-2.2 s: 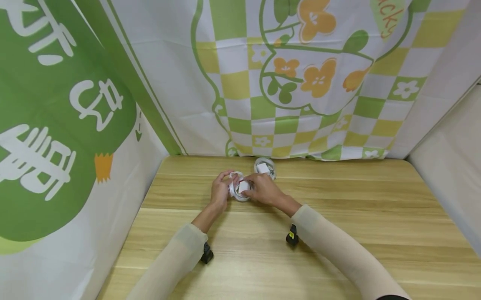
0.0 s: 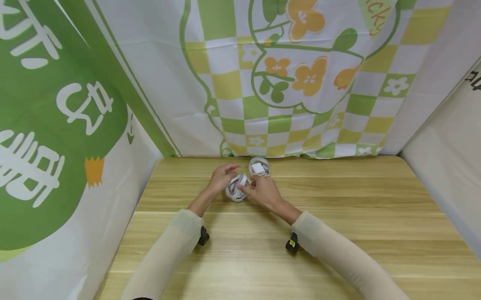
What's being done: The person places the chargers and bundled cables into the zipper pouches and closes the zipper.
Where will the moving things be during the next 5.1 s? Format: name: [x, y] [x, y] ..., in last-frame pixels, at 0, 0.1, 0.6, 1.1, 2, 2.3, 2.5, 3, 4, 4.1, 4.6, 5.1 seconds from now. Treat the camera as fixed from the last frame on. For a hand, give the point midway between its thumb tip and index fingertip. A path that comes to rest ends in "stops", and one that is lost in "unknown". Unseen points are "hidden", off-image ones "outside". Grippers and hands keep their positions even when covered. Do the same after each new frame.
left hand: [232, 168] [233, 169] [237, 174] [235, 175] [224, 181] [224, 177] [229, 176] [232, 181] stops
right hand: [238, 185] [238, 186] [237, 187] [238, 187] [237, 182] [237, 181] [239, 183] [241, 187] [244, 190] [245, 192] [244, 197] [239, 201]

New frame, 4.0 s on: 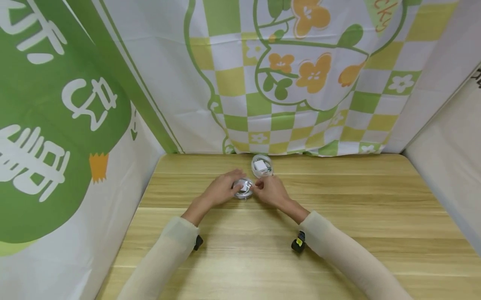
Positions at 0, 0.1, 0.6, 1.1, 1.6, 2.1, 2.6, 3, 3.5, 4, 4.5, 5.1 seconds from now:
left hand: [238, 179] [238, 180] [237, 181] [237, 181] [237, 180] [237, 181] [238, 181] [238, 182] [238, 182] [239, 184] [244, 188] [243, 188]
right hand: [246, 187] [247, 189] [246, 194] [241, 198] [240, 199] [240, 197] [243, 195] [251, 190] [251, 188] [253, 191] [250, 194] [249, 197]

